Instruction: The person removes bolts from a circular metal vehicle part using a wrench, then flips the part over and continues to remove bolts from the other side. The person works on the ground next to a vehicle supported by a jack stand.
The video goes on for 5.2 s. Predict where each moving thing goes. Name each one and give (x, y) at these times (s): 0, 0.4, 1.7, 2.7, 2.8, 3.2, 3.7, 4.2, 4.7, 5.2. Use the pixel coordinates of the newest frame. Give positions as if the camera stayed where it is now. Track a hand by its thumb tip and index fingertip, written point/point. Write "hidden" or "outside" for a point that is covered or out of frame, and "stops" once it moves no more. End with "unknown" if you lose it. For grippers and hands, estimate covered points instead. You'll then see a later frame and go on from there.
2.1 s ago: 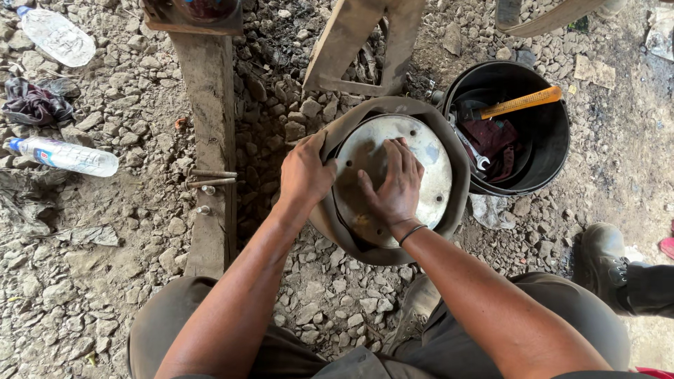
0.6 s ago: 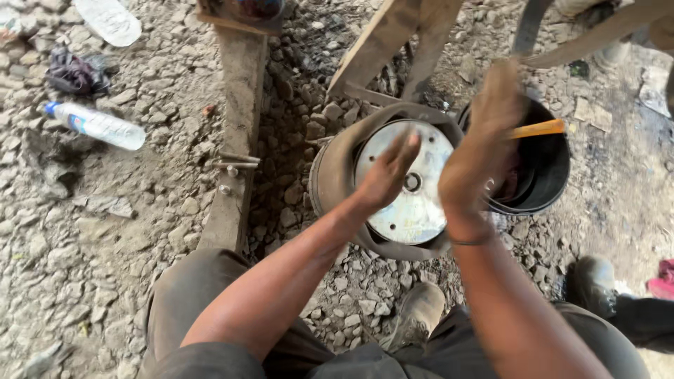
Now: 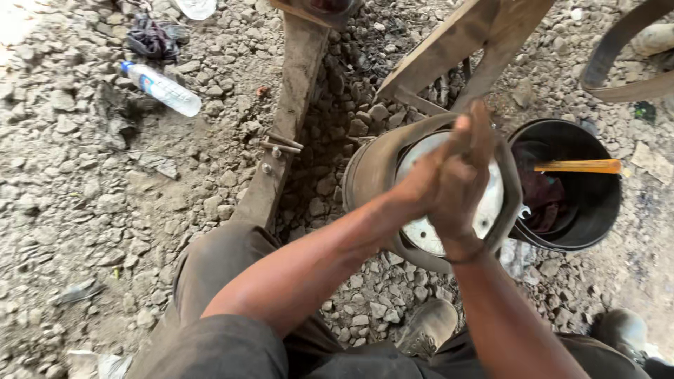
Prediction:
long hex-head bolt: (285, 141) hidden (326, 108) (406, 136) (408, 136) (438, 157) (519, 152) (494, 153) stops
long hex-head bolt: (281, 147) hidden (324, 115) (401, 145) (402, 145) (422, 144) (426, 152) (426, 152) (423, 155) (421, 161)
left hand: (464, 126)/(475, 123) (332, 82)/(328, 80) (306, 83)/(311, 80) (393, 112)/(395, 107) (397, 113)/(398, 107) (434, 146)/(437, 132) (434, 156)/(434, 144) (431, 159)/(433, 145) (439, 163)/(433, 154) (429, 168)/(437, 162)
right hand: (470, 158)/(486, 114) (414, 172)/(443, 152) (410, 179)/(433, 162) (424, 152)/(426, 161) (426, 152)/(429, 165) (434, 163)/(440, 148) (512, 147)/(519, 145) (491, 152)/(499, 147) (495, 148)/(502, 140) (489, 145)/(502, 143)

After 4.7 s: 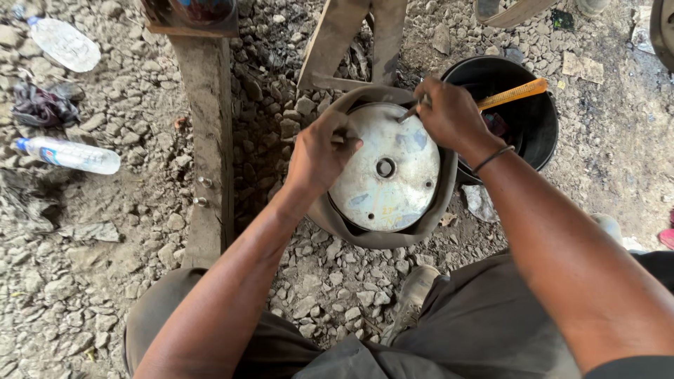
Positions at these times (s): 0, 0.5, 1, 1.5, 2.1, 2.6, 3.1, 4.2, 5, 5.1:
long hex-head bolt: (339, 138) (340, 145) (344, 144) (348, 145) (351, 145) stops
left hand: (362, 140)/(352, 133) (354, 149)/(359, 140) (364, 150)/(350, 141) (358, 156)/(356, 142) (366, 153)/(351, 136) (361, 154)/(355, 140) (364, 151)/(348, 133) (361, 151)/(348, 137) (364, 153)/(353, 134) (369, 153)/(344, 137)
right hand: (416, 106)/(420, 96) (409, 105)/(421, 99) (417, 111)/(427, 102) (410, 108)/(436, 115) (414, 108)/(436, 109) (422, 111)/(435, 102) (416, 112)/(440, 112) stops

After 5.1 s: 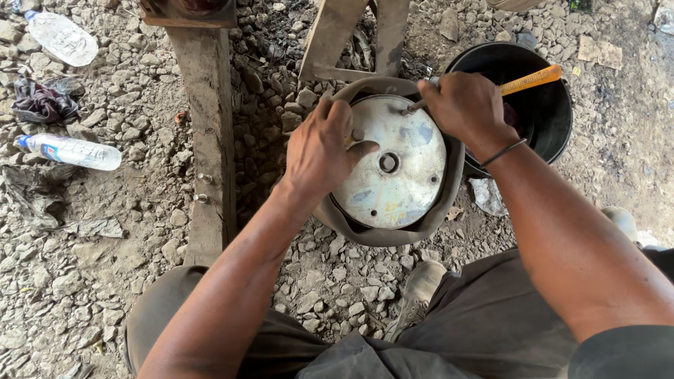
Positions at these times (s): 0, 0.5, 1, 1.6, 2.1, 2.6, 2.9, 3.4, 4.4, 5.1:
long hex-head bolt: (417, 105) (418, 105) (417, 106) (419, 105) (422, 109) (422, 109) (422, 109) (422, 109) (407, 105) (403, 108)
long hex-head bolt: (355, 137) (356, 134) (358, 135) (360, 137) (365, 137) (354, 139) (338, 138) (309, 136) (336, 128) hidden
left hand: (372, 147)/(346, 131) (372, 146)/(348, 128) (376, 142)/(352, 124) (377, 149)/(366, 131) (379, 143)/(363, 140) (366, 142)/(355, 137) (352, 136)/(337, 137) (324, 140)/(314, 135) (351, 121)/(338, 137) (357, 122)/(335, 139)
right hand: (420, 90)/(448, 106) (419, 90)/(448, 108) (426, 92)/(449, 102) (450, 92)/(470, 108) (542, 239)/(526, 239) (426, 288)/(420, 288) (421, 350)/(416, 351) outside (405, 90)/(412, 85) (403, 97)/(408, 81)

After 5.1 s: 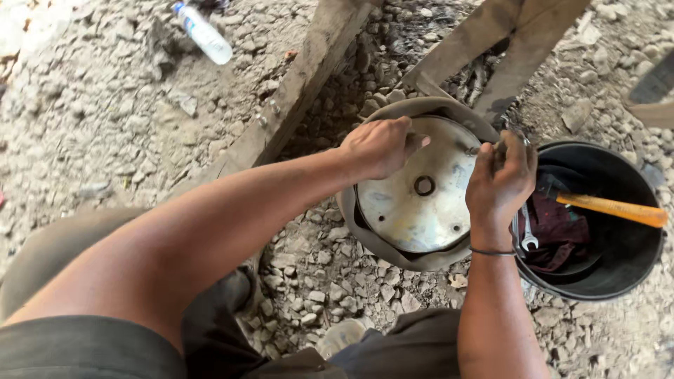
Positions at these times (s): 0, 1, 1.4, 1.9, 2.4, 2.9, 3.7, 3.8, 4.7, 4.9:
long hex-head bolt: (479, 151) (493, 152) (494, 153) (486, 155) (483, 155) (483, 154) (481, 154) (481, 154) (491, 154) (482, 155)
left hand: (430, 140)/(402, 144) (398, 139)/(383, 137) (405, 150)/(382, 134) (402, 138)/(379, 139) (409, 150)/(384, 141) (406, 149)/(382, 143) (409, 149)/(384, 135) (412, 152)/(378, 139) (408, 140)/(402, 131) (419, 150)/(392, 132)
right hand: (487, 145)/(502, 134) (490, 145)/(503, 149) (483, 147)/(504, 149) (482, 144)/(503, 151) (483, 141)/(503, 157) (485, 141)/(501, 154) (487, 139)/(500, 159) (486, 139)/(498, 161) (490, 145)/(507, 157) (494, 137)/(503, 165)

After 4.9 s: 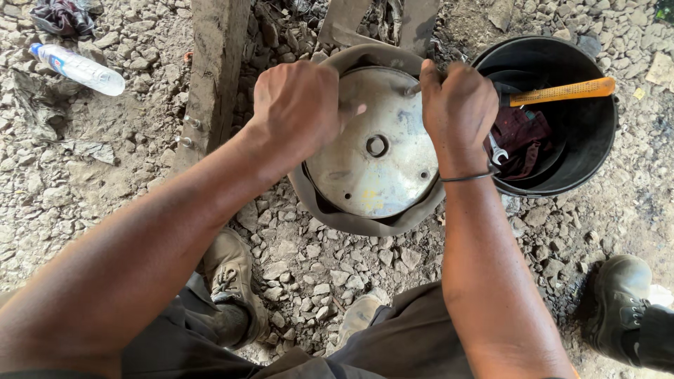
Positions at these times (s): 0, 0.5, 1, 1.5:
left hand: (353, 109)/(319, 100) (345, 104)/(316, 105) (341, 106)/(312, 99) (338, 104)/(309, 107)

